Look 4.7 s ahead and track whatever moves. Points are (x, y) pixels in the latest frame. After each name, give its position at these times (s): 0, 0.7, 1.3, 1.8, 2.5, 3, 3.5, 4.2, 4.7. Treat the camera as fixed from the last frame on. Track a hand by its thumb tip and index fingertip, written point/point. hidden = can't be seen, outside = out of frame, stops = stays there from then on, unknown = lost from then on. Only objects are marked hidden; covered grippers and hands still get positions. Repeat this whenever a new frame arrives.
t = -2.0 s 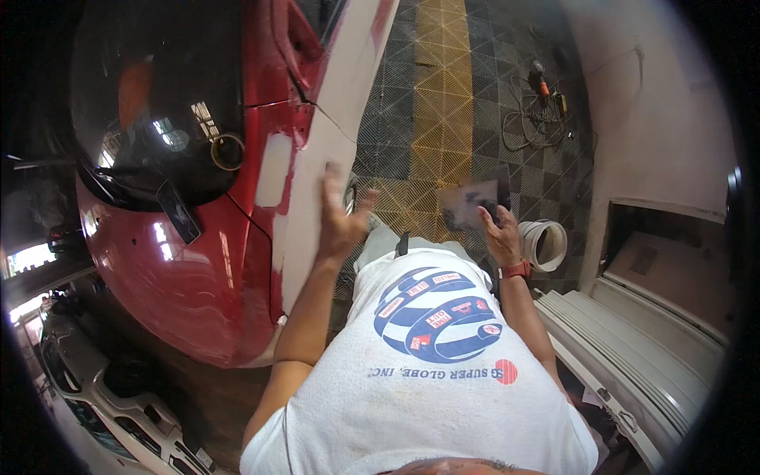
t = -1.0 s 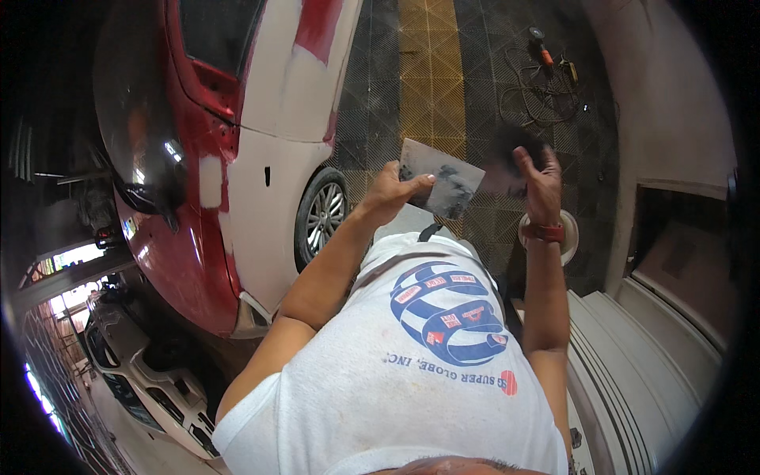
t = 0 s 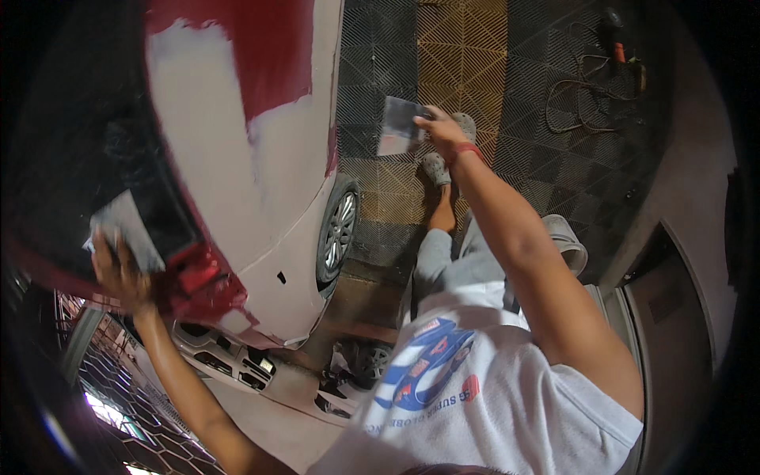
metal putty spreader: (126, 235) (115, 261) (114, 261) (115, 258) (355, 314) (392, 369) (434, 381) (452, 394) (455, 394)
metal putty spreader: (404, 126) (331, 95) (327, 91) (365, 83) (411, 313) (443, 323) (455, 384) (489, 394) (478, 383)
left hand: (139, 258)/(114, 231) (121, 267)/(107, 249) (121, 266)/(107, 246) (121, 262)/(102, 244) (350, 323)/(345, 309) (400, 377)/(401, 368) (438, 393)/(440, 372) (459, 405)/(451, 383) (476, 402)/(468, 385)
right hand: (413, 119)/(415, 109) (334, 76)/(337, 80) (331, 70)/(334, 71) (375, 67)/(375, 67) (412, 301)/(401, 287) (435, 320)/(430, 311) (451, 387)/(449, 375) (478, 399)/(465, 383) (473, 389)/(475, 378)

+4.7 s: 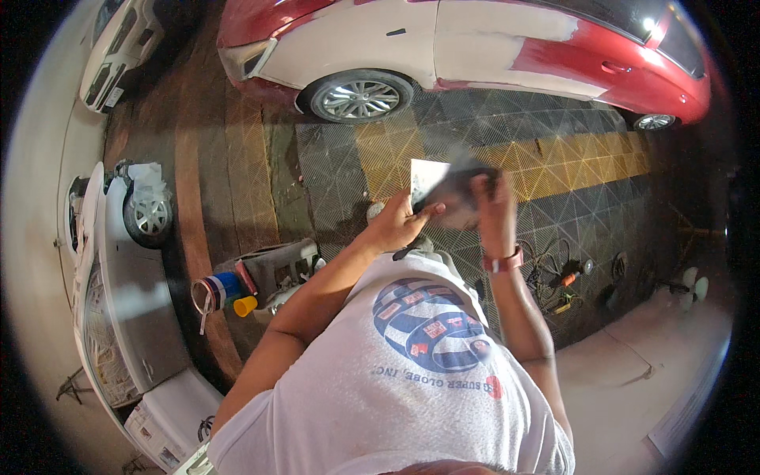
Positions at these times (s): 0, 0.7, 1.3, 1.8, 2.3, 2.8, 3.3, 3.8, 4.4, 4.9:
metal putty spreader: (427, 180) (377, 158) (372, 168) (326, 189) (311, 167) (336, 177) (310, 167) (285, 181) (295, 146) (307, 169)
metal putty spreader: (457, 197) (449, 217) (476, 199) (469, 61) (451, 23) (448, 30) (440, 52) (433, 65) (434, 40) (439, 42)
left hand: (439, 208)/(434, 196) (388, 170)/(384, 170) (378, 177)/(374, 171) (330, 194)/(323, 197) (317, 171)/(311, 177) (341, 181)/(337, 184) (319, 169)/(313, 170) (287, 184)/(279, 189) (298, 151)/(288, 155) (309, 175)/(303, 173)
right hand: (481, 177)/(485, 175) (458, 197)/(456, 183) (487, 184)/(494, 182) (473, 52)/(483, 55) (449, 17)/(455, 12) (447, 27)/(449, 22) (438, 54)/(441, 50) (436, 66)/(434, 62) (435, 44)/(437, 42) (440, 35)/(443, 32)

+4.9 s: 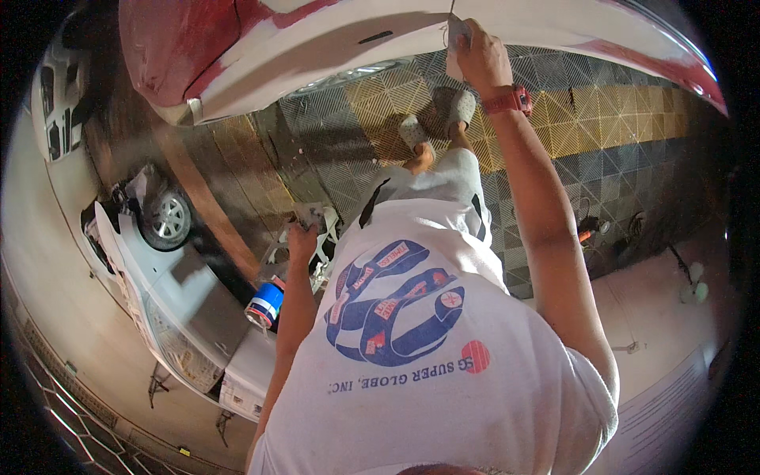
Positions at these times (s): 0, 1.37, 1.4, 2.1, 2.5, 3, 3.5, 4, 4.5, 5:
metal putty spreader: (309, 217) (321, 219) (322, 218) (314, 224) (384, 141) (469, 163) (492, 150) (480, 93) (466, 81) (426, 87)
metal putty spreader: (457, 46) (470, 34) (470, 31) (466, 71) (453, 176) (528, 178) (500, 176) (483, 107) (469, 94) (470, 80)
left hand: (313, 227)/(306, 220) (327, 231)/(320, 228) (328, 230)/(321, 227) (325, 233)/(319, 228) (378, 148)/(375, 141) (475, 182)/(467, 171) (476, 159)/(455, 139) (439, 100)/(434, 76) (445, 70)/(441, 43) (414, 89)/(417, 82)
right hand: (459, 33)/(464, 20) (466, 29)/(473, 12) (468, 28)/(476, 9) (463, 71)/(464, 60) (457, 164)/(458, 152) (531, 164)/(528, 147) (508, 152)/(506, 156) (488, 97)/(493, 102) (476, 84)/(483, 89) (475, 85)/(479, 76)

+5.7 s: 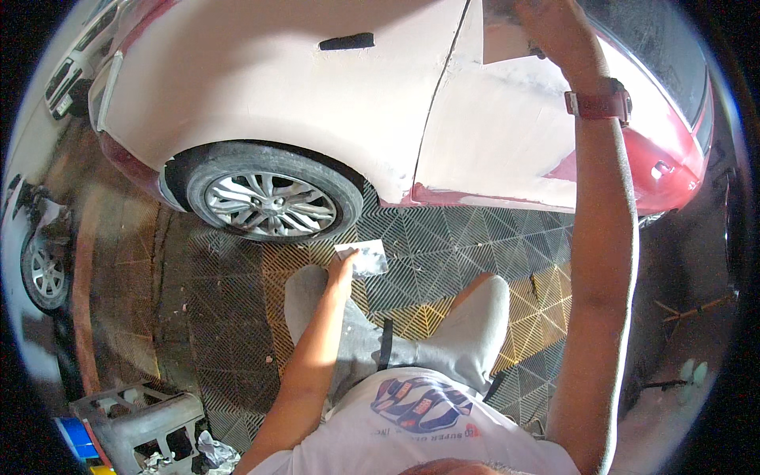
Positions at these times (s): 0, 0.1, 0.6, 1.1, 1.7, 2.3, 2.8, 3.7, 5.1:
metal putty spreader: (362, 258) (355, 259) (365, 257) (356, 260) (353, 261) (351, 263) (352, 261) (348, 262) (446, 251)
metal putty spreader: (509, 30) (496, 31) (472, 98) (453, 152) (489, 69) (474, 82) (464, 95) (430, 153) (440, 271)
left hand: (367, 251)/(364, 245) (362, 250)/(359, 245) (363, 249)/(360, 245) (354, 253)/(351, 248) (352, 254)/(347, 248) (350, 255)/(346, 250) (351, 255)/(346, 250) (346, 253)/(341, 249) (392, 198)/(406, 161)
right hand: (544, 8)/outside (531, 3)/outside (482, 94)/(485, 58) (464, 141)/(471, 118) (502, 61)/(511, 37) (485, 76)/(485, 51) (480, 88)/(480, 66) (445, 160)/(446, 140) (450, 257)/(453, 267)

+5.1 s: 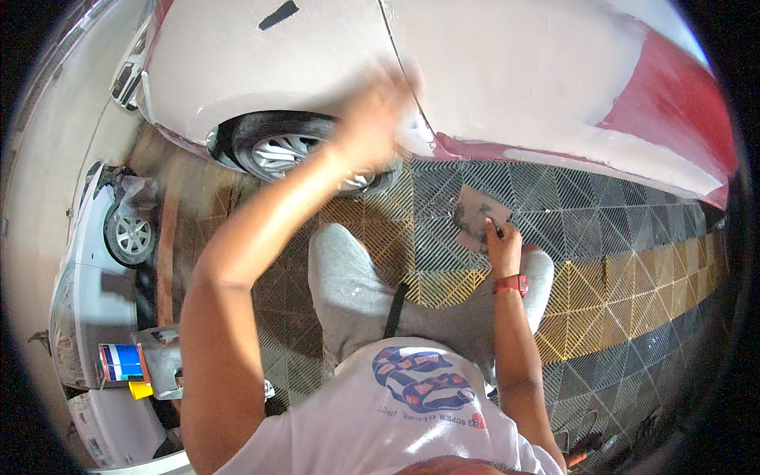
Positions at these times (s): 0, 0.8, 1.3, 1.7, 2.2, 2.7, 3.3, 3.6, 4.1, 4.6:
metal putty spreader: (482, 211) (493, 212) (488, 213) (415, 214) (330, 206) (327, 212) (325, 212) (332, 212) (463, 212) (477, 216)
metal putty spreader: (474, 234) (482, 235) (478, 236) (421, 241) (415, 149) (403, 121) (382, 86) (421, 213) (458, 237) (468, 237)
left hand: (394, 150)/(403, 110) (425, 128)/(411, 79) (409, 194)/(409, 163) (388, 208)/(387, 198) (313, 220)/(314, 211) (308, 225)/(307, 214) (307, 226)/(304, 215) (312, 225)/(312, 214) (398, 118)/(371, 63) (432, 213)/(435, 186)
right hand: (484, 219)/(491, 232) (495, 220)/(503, 238) (493, 220)/(502, 238) (429, 225)/(439, 223) (432, 146)/(434, 139) (418, 118)/(416, 113) (400, 82)/(395, 78) (428, 207)/(435, 193) (472, 218)/(480, 230) (484, 222)/(488, 230)

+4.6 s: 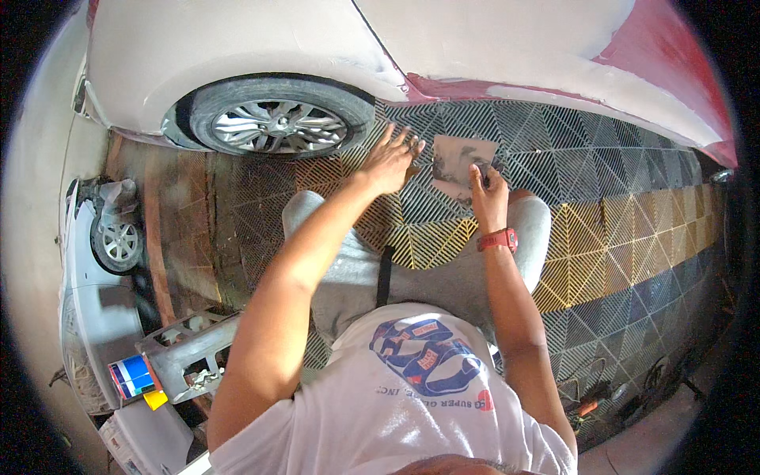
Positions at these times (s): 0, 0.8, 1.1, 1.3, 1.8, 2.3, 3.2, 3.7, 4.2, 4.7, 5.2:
metal putty spreader: (464, 162) (291, 190) (288, 194) (287, 195) (287, 195) (287, 195) (317, 191) (360, 165) (369, 161) (367, 155) (366, 152)
metal putty spreader: (456, 185) (397, 112) (395, 99) (393, 101) (392, 110) (409, 121) (407, 130) (412, 161) (439, 45) outside outside
left hand: (414, 163)/(414, 133) (274, 208)/(279, 200) (270, 212)/(278, 207) (270, 212)/(278, 207) (270, 213)/(276, 206) (271, 212)/(277, 205) (298, 203)/(302, 193) (359, 171)/(348, 160) (362, 167)/(354, 162) (362, 159)/(352, 151) (361, 156)/(349, 148)
right hand: (472, 167)/(478, 176) (412, 114)/(414, 106) (407, 101)/(411, 94) (404, 99)/(409, 93) (407, 107)/(407, 96) (420, 117)/(422, 110) (421, 129)/(425, 114) (422, 184)/(408, 164) (445, 44)/(466, 40) outside outside

